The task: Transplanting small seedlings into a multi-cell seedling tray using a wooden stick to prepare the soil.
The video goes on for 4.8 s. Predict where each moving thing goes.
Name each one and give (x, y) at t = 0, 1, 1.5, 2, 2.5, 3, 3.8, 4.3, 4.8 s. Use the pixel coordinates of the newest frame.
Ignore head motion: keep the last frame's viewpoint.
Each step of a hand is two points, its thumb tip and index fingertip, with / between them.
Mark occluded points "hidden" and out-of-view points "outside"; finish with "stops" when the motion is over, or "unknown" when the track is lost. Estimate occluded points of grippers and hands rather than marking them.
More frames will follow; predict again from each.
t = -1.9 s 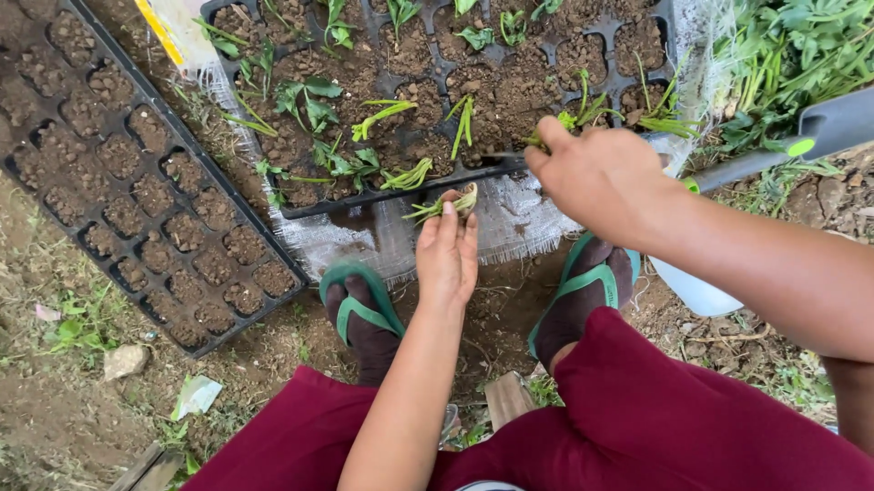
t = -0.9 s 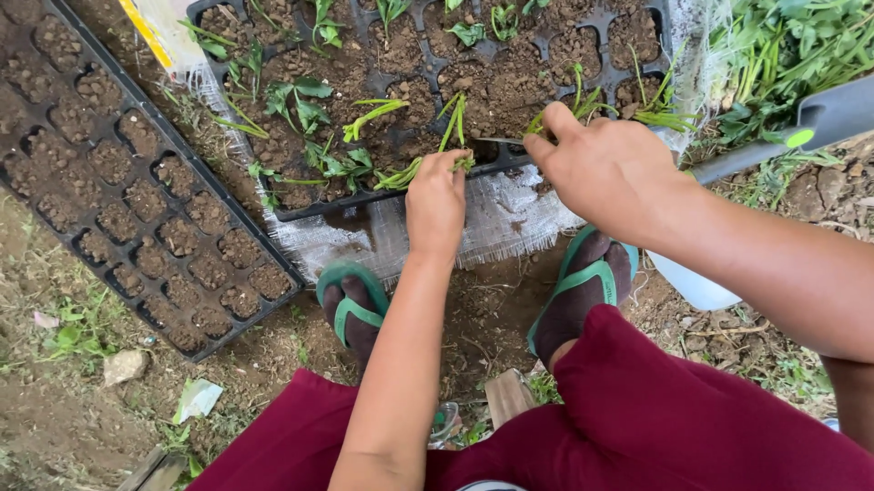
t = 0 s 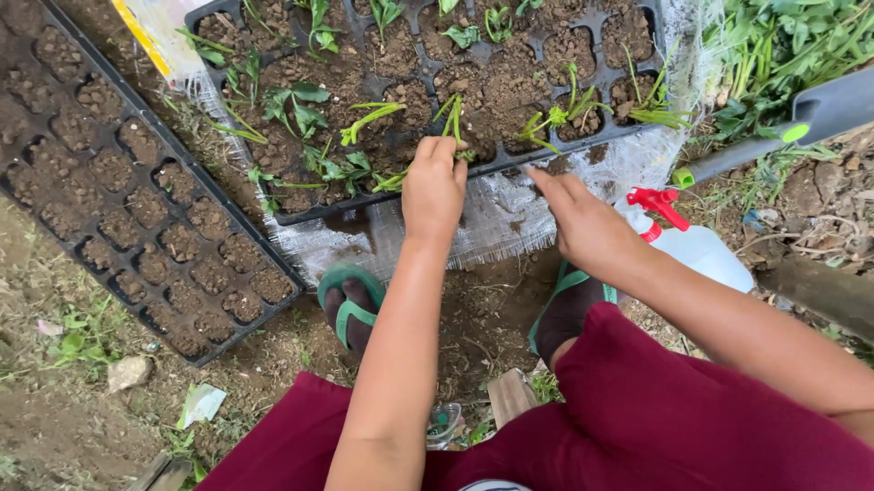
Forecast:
wooden-handled knife: (544, 177) (542, 157) (540, 156) (538, 156) (635, 194) (679, 165) outside outside outside
left hand: (459, 161)/(462, 148) (461, 169)/(467, 156) (463, 168)/(467, 143) (460, 165)/(464, 139) (462, 175)/(456, 140) (402, 159)/(409, 140) (548, 133)/(563, 126) (567, 132)/(586, 125) (749, 67)/(742, 54)
right hand: (563, 213)/(532, 172) (603, 188)/(565, 153) (591, 175)/(579, 174) (584, 167)/(580, 175) (670, 198)/(625, 189) (689, 189)/(683, 155) outside (787, 28)/(793, 22) (787, 63)/(800, 39)

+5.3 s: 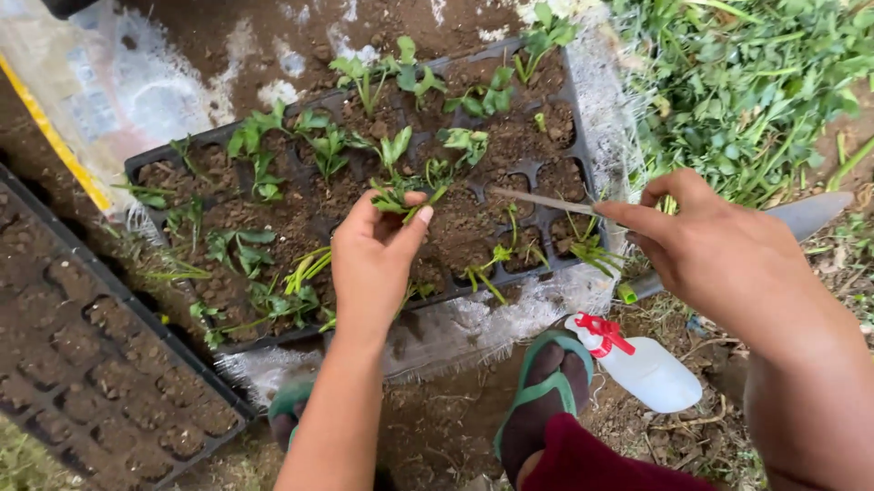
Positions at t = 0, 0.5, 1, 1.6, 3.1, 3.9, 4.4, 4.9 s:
wooden-handled knife: (584, 209) (508, 208) (513, 218) (511, 217) (510, 227) (540, 221) (537, 191) (530, 212)
small leafy seedling: (399, 198) (418, 192) (432, 205) (448, 219) (457, 222) (453, 220) (456, 219) (455, 229)
left hand: (427, 212)/(420, 200) (429, 219)/(410, 200) (441, 228)/(421, 207) (444, 239)/(434, 221) (448, 241)/(440, 226) (447, 236)/(438, 219) (444, 239)/(441, 221) (449, 246)/(442, 201)
right hand: (654, 235)/(609, 205) (587, 210)/(517, 197) (599, 219)/(527, 207) (580, 227)/(520, 208) (564, 246)/(529, 226) (621, 224)/(540, 219) (570, 198)/(541, 181) (590, 221)/(541, 201)

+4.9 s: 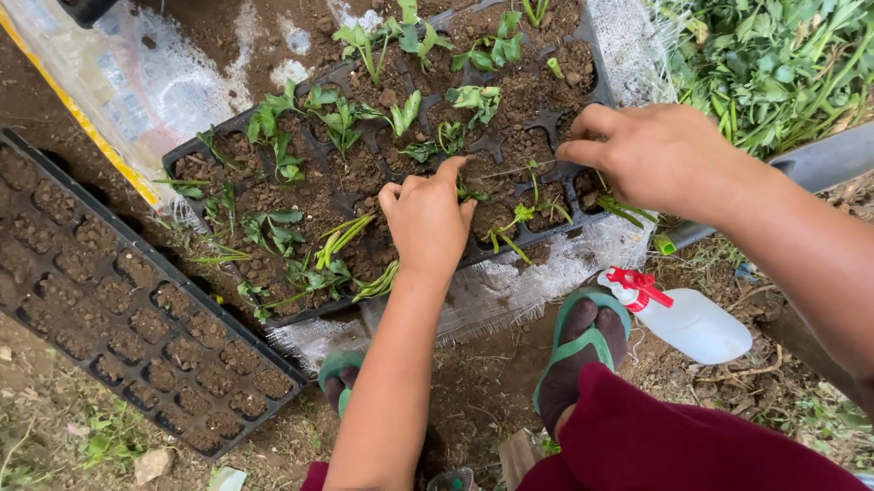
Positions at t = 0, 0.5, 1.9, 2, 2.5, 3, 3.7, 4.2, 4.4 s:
wooden-handled knife: (549, 164) (816, 29) (646, 153) (647, 155) (629, 152) (645, 151) (668, 127) (640, 190) (619, 191)
trimmed seedling with a thin leaf shoot: hidden hidden (472, 128) (468, 125) (420, 121) (485, 141) (457, 144) (463, 143) (477, 146)
left hand: (469, 207)/(458, 161) (482, 198)/(481, 147) (489, 134)/(494, 126) (478, 129)/(486, 115) (425, 124)/(421, 113) (498, 147)/(502, 137) (458, 155)/(468, 138) (477, 137)/(490, 129) (495, 145)/(496, 135)
right hand: (615, 167)/(561, 150) (795, 88)/(799, 72) (721, 151)/(671, 144) (725, 143)/(671, 146) (693, 157)/(640, 151) (722, 144)/(673, 140) (679, 152)/(667, 113) (621, 186)/(628, 180) (592, 187)/(590, 181)

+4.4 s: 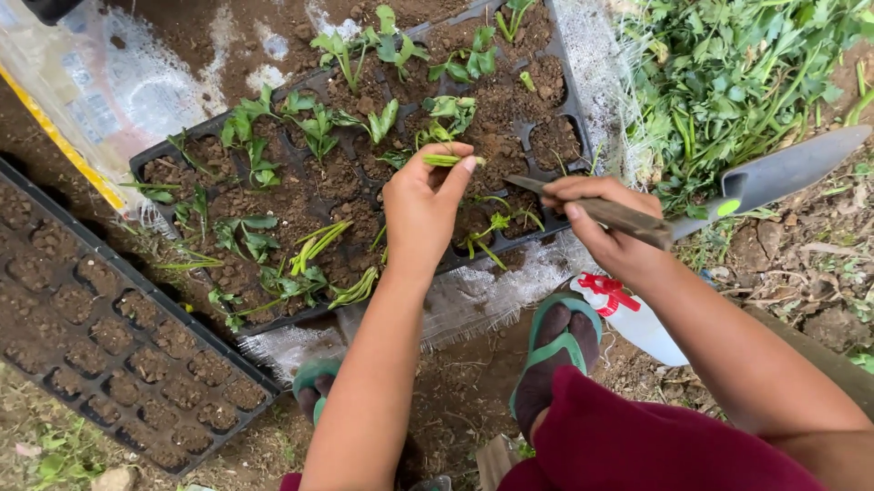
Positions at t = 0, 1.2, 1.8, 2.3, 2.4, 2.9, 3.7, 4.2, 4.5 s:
wooden-handled knife: (584, 206) (595, 190) (610, 193) (600, 194) (588, 198) (598, 182) (604, 188) (623, 161) (661, 154)
trimmed seedling with a thin leaf shoot: (451, 161) (469, 173) (465, 160) (464, 164) (468, 165) (478, 168) (469, 161) (497, 161) (510, 156)
left hand: (468, 161)/(469, 151) (476, 177)/(474, 168) (469, 167)/(468, 158) (470, 170)/(469, 162) (474, 170)/(473, 162) (482, 172)/(478, 164) (474, 169)/(472, 160) (493, 172)/(491, 164) (494, 172)/(499, 160)
right hand: (559, 202)/(557, 195) (574, 185)/(564, 183) (588, 188)/(577, 186) (589, 192)/(574, 188) (564, 193)/(557, 191) (574, 176)/(564, 177) (580, 183)/(571, 187) (599, 150)/(584, 158) (665, 134)/(644, 143)

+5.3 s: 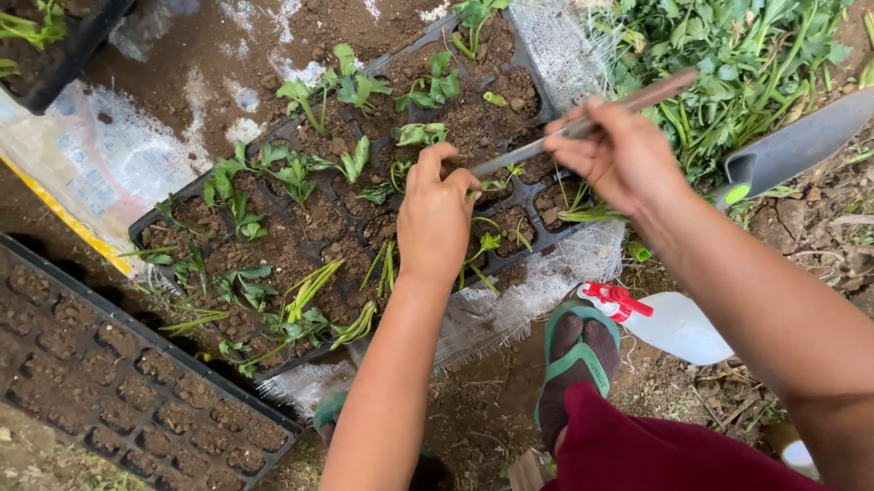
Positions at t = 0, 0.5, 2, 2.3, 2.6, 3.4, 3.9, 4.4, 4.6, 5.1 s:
wooden-handled knife: (574, 128) (601, 119) (732, 172) (710, 117) (695, 78) outside (635, 279) (702, 392) outside outside
trimmed seedling with a pale base: hidden hidden hidden hidden hidden (813, 69) (566, 290) (478, 474) outside outside
left hand: (471, 194)/(468, 192) (463, 193)/(473, 186) (454, 207)/(468, 168) (411, 251)/(422, 216) (371, 291)/(391, 279) (424, 300)/(447, 293) (590, 334)/(598, 318) outside outside outside
right hand: (585, 101)/(574, 117) (613, 98)/(591, 110) (698, 146)/(668, 156) unknown

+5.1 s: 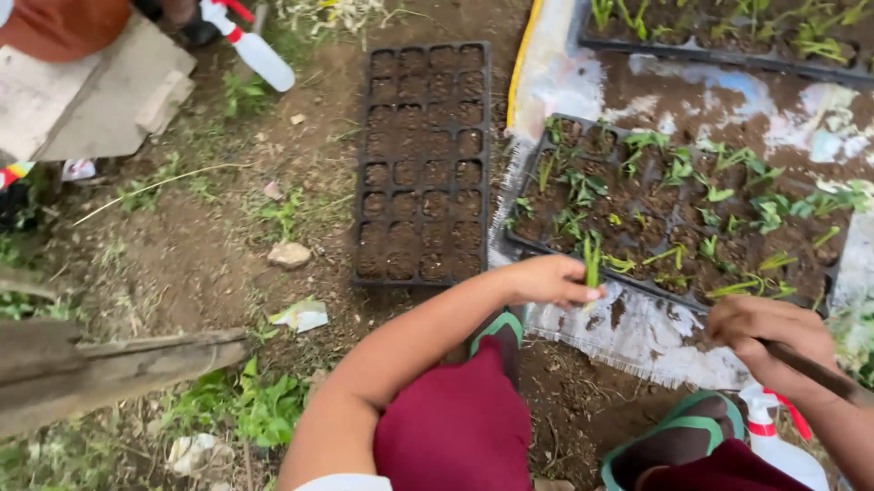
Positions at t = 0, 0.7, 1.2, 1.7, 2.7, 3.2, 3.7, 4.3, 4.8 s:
wooden-handled knife: (799, 363) (730, 314) (663, 262) outside outside outside outside outside outside
trimmed seedling with a pale base: (591, 269) (640, 268) (607, 215) (593, 182) outside (853, 265) (854, 264) (843, 257) (856, 270)
left hand: (600, 296)/(603, 297) (651, 288)/(662, 278) (634, 230)/(639, 226) (596, 178)/(607, 181) outside (846, 259)/(846, 262) (850, 250)/(855, 257) (832, 247)/(848, 253) (848, 257)/(852, 264)
right hand: (739, 340)/(724, 346) (665, 298)/(677, 286) (636, 236)/(638, 234) outside outside outside outside outside outside

